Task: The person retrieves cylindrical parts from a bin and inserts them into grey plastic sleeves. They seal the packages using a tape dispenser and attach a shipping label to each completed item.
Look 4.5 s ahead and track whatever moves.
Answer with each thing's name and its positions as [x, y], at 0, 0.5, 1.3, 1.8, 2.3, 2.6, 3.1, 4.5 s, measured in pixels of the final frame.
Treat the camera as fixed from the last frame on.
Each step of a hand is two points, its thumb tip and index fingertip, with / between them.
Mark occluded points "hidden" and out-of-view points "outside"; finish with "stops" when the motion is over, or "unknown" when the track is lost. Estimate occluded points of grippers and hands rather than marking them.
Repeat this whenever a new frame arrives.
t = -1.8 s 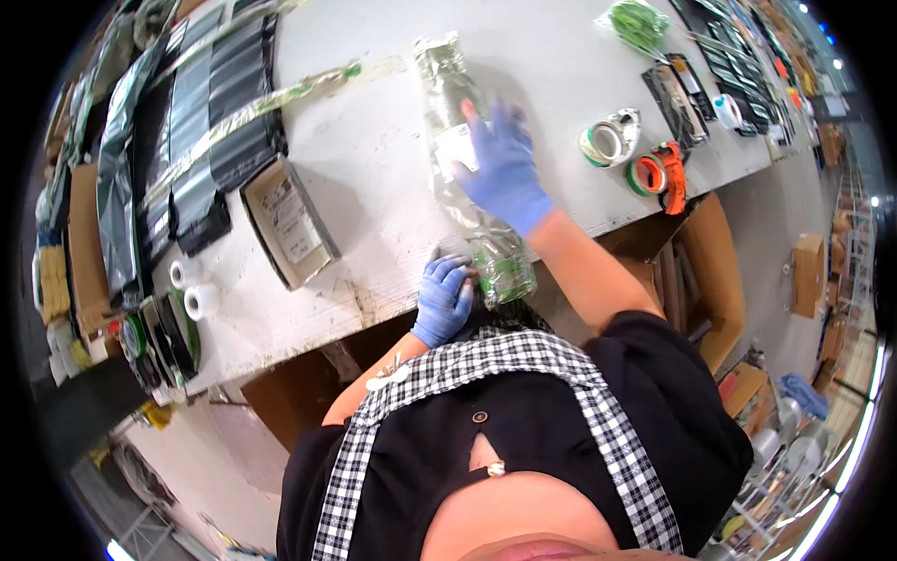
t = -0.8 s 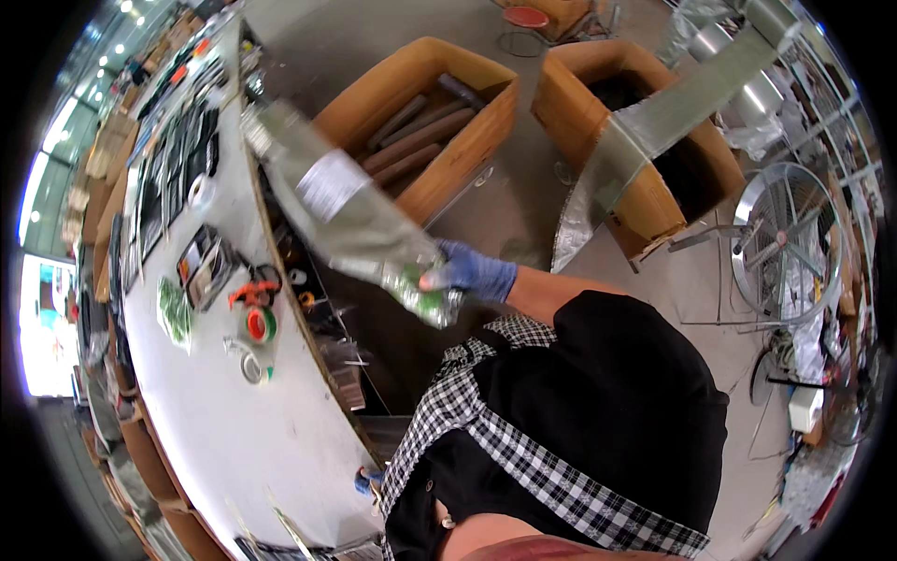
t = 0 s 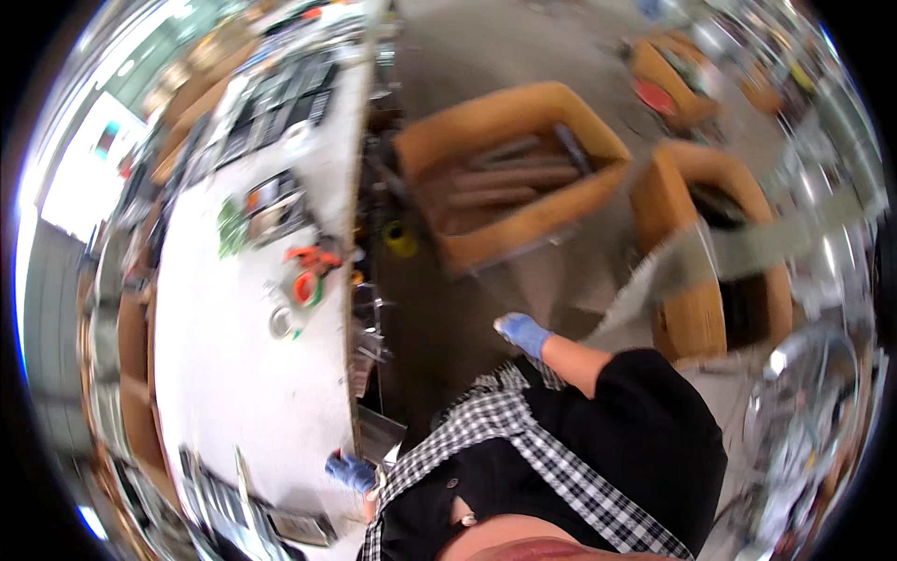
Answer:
left hand: [343, 452]/[339, 454] [395, 454]/[378, 449] [405, 485]/[373, 491] [403, 486]/[379, 490] [405, 489]/[384, 492] [380, 485]/[359, 485] [442, 277]/[434, 257] [488, 205]/[480, 203]
right hand: [497, 326]/[500, 332] [417, 362]/[407, 348] [413, 409]/[375, 394] [414, 411]/[377, 396] [416, 419]/[384, 405] [433, 361]/[425, 363] [511, 266]/[512, 265] [545, 280]/[560, 275]

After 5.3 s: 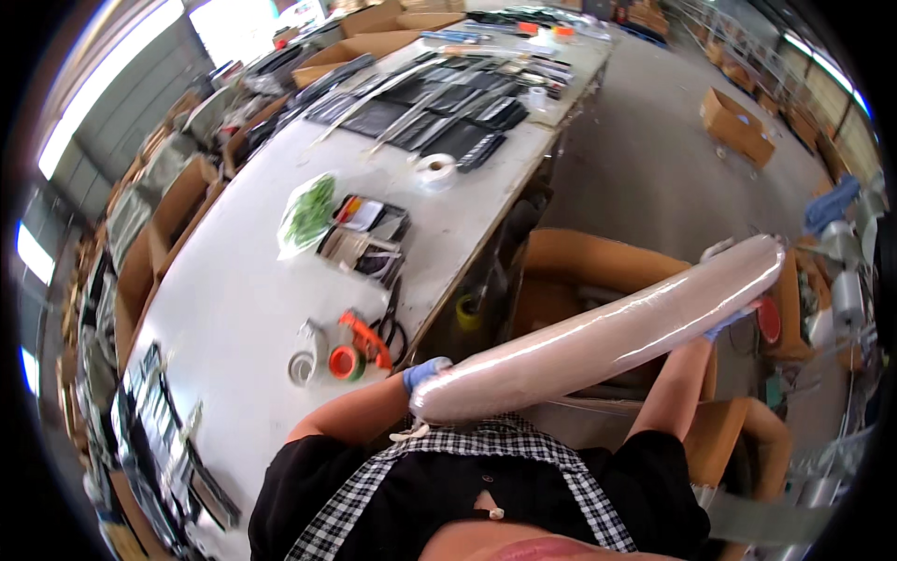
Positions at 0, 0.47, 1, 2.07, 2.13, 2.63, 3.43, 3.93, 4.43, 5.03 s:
pinkish-brown roll in clear film: [603, 341] [450, 288] [257, 391] [273, 390] [272, 395] [314, 401] [357, 461] [350, 459] [327, 459] [285, 455]
grey plastic mailing sleeve: [161, 524] [161, 524] [161, 524] [137, 498] [124, 488] [150, 459] [217, 394] [212, 397] [202, 405] [201, 378]
left hand: [460, 380]/[491, 394] [350, 455]/[382, 450] [251, 495]/[258, 490] [123, 511]/[120, 508] [99, 492]/[96, 489] [96, 332]/[92, 332] [261, 415]/[264, 412] [255, 408]/[255, 404] [245, 421]/[224, 412] [254, 433]/[252, 427]
right hand: [759, 311]/[747, 248] [465, 288]/[438, 247] [273, 451]/[276, 411] [268, 432]/[257, 388] [262, 430]/[260, 388] [331, 480]/[332, 425] [396, 523]/[370, 478] [386, 523]/[353, 485] [346, 516]/[321, 471] [258, 407]/[268, 396]

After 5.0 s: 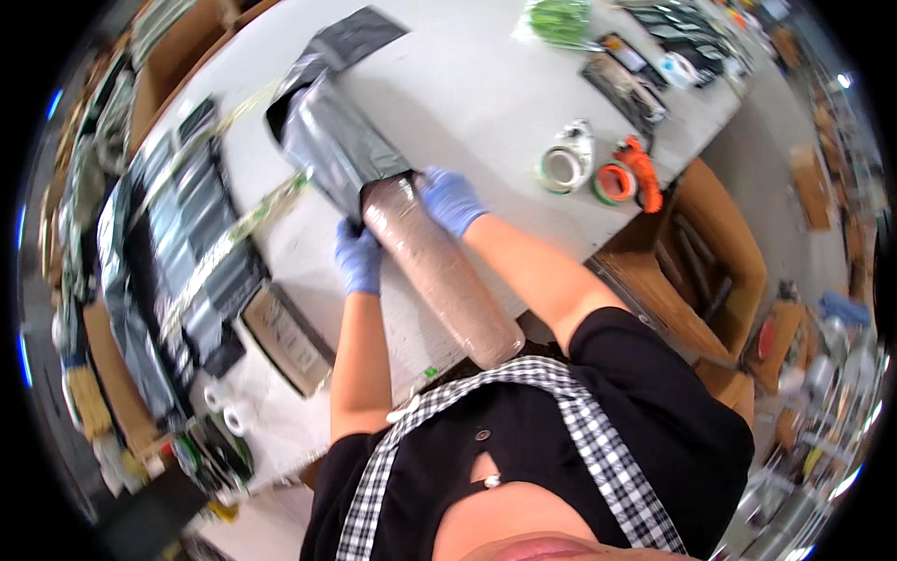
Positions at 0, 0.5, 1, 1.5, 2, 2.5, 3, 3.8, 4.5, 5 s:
pinkish-brown roll in clear film: [428, 262] [481, 294] [460, 254] [449, 290] [446, 291] [443, 283] [457, 288] [476, 249] stops
grey plastic mailing sleeve: [329, 123] [390, 151] [329, 117] [339, 165] [336, 166] [332, 160] [340, 159] [378, 165] [373, 146] [373, 146]
small white card: hidden hidden hidden hidden hidden hidden hidden [505, 234] [535, 213] [595, 125]
left hand: [366, 226]/[362, 218] [455, 266]/[415, 252] [398, 228]/[385, 216] [396, 265]/[388, 258] [396, 273]/[387, 263] [387, 263]/[382, 252] [402, 270]/[389, 261] [423, 247]/[425, 212] [518, 225]/[512, 217] [561, 154]/[552, 146]
right hand: [415, 184]/[431, 173] [506, 272]/[507, 268] [606, 76]/[603, 73] [601, 72]/[598, 73] [715, 285]/[715, 288] [622, 85]/[619, 81] [595, 79]/[594, 79] [531, 233]/[531, 224] [552, 225]/[559, 212] [607, 135]/[605, 128]

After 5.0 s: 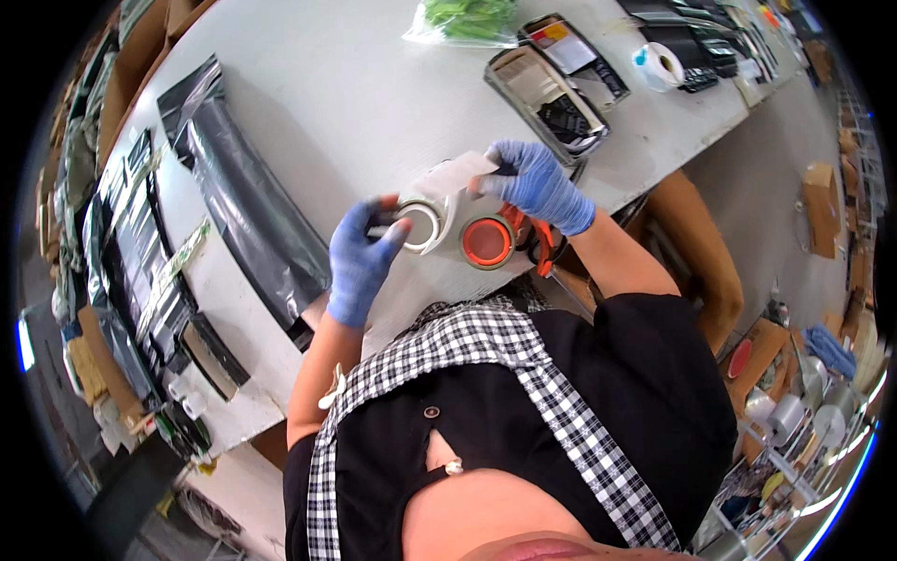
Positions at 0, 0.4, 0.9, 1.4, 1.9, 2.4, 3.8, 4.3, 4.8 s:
grey plastic mailing sleeve: [245, 203] [245, 203] [245, 203] [245, 203] [245, 203] [269, 218] [269, 230] [265, 234] [275, 236]
small white card: [457, 174] [442, 163] [438, 157] [528, 82] [361, 302] hidden hidden hidden hidden
small translucent slip: hidden hidden hidden [361, 163] [324, 314] hidden hidden hidden hidden
left hand: [402, 219]/[396, 207] [405, 181]/[396, 177] [400, 168]/[395, 164] [344, 199]/[339, 199] [332, 309]/[308, 291] [294, 294]/[282, 294] [327, 359]/[326, 357] [334, 372]/[331, 364] [331, 379]/[329, 370]
right hand: [470, 190]/[476, 175] [461, 173]/[464, 172] [454, 169]/[458, 174] [545, 84]/[537, 74] [377, 303]/[364, 295] [316, 296]/[303, 271] [388, 321]/[398, 312] [328, 380]/[327, 371] [458, 373]/[463, 362]

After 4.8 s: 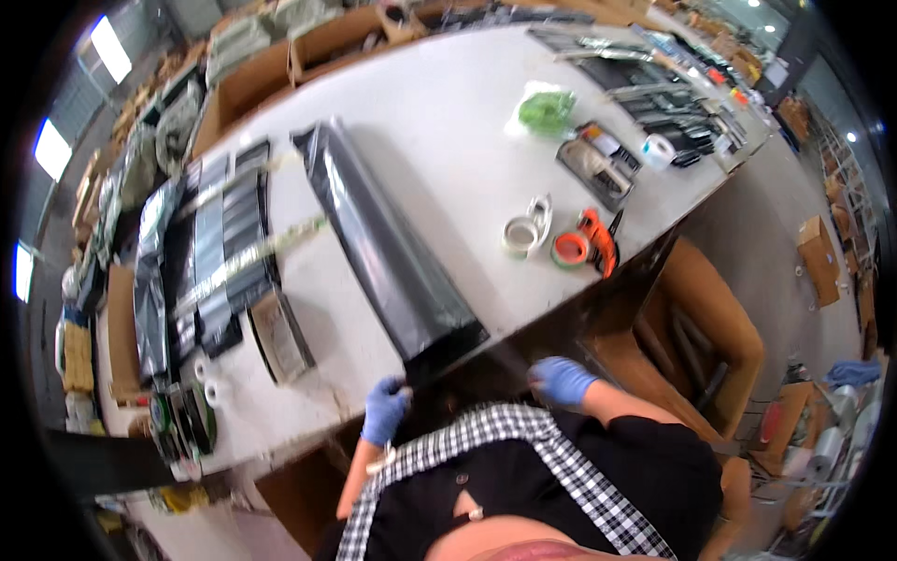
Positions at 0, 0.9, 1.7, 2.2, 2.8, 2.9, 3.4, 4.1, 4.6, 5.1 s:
grey plastic mailing sleeve: [385, 250] [393, 263] [412, 339] [400, 322] [372, 315] stops
white printed shipping label: [283, 332] [283, 332] [283, 332] [283, 332] [283, 332] [278, 325] [265, 326] [402, 339] stops
left hand: [406, 388]/[405, 381] [410, 333]/[413, 329] [409, 412]/[418, 410] [402, 397]/[390, 393] [297, 353]/[294, 334] [297, 351]/[291, 334] [295, 349]/[286, 347] [398, 391]/[401, 381] [410, 389]/[414, 387] [411, 387]/[413, 385]
right hand: [535, 391]/[538, 385] [457, 313]/[452, 310] [477, 371]/[484, 386] [487, 371]/[482, 373] [488, 320]/[488, 324] [489, 320]/[488, 326] [446, 336]/[439, 335] [418, 329]/[413, 329] [425, 331]/[421, 326] [424, 344]/[422, 328]

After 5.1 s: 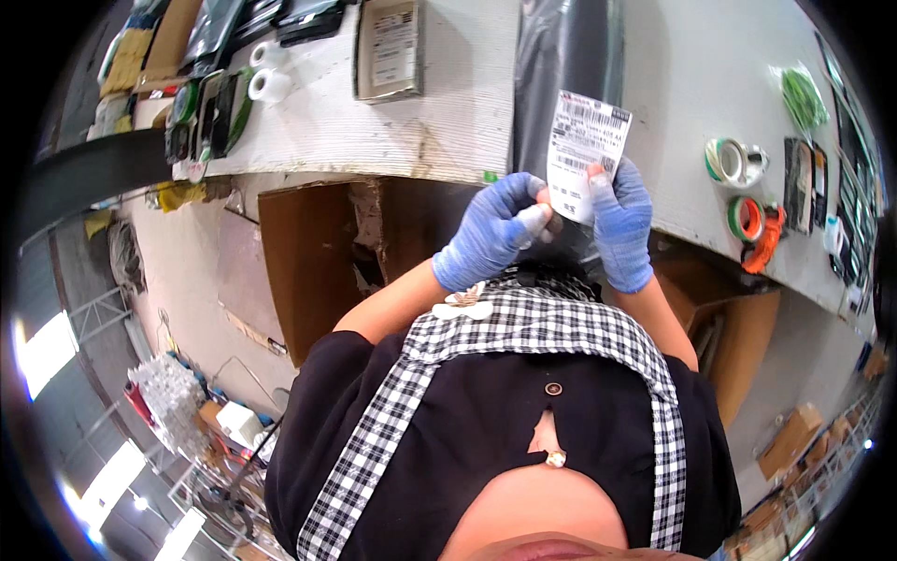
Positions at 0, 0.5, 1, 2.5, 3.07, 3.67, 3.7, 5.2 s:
grey plastic mailing sleeve: [568, 87] [568, 87] [568, 87] [567, 106] [580, 131] [580, 131] [580, 131] [615, 100]
white printed shipping label: [583, 154] [539, 138] [600, 122] [575, 57] [590, 85] [590, 85] [590, 85] [630, 86]
orange tape dispenser: [755, 229] [755, 229] [755, 229] [751, 222] [666, 287] [616, 279] [617, 283] [705, 335]
left hand: [547, 209]/[548, 206] [540, 201]/[533, 186] [305, 222]/[299, 221] [499, 225]/[497, 227] [566, 296]/[587, 241] [567, 276]/[571, 261] [568, 275]/[571, 262] [618, 208]/[664, 201]
right hand: [591, 169]/[597, 149] [552, 205]/[552, 190] [666, 112]/[664, 107] [755, 226]/[747, 207] [722, 304]/[709, 269] [665, 284]/[647, 255] [665, 284]/[647, 255] [656, 335]/[694, 308]

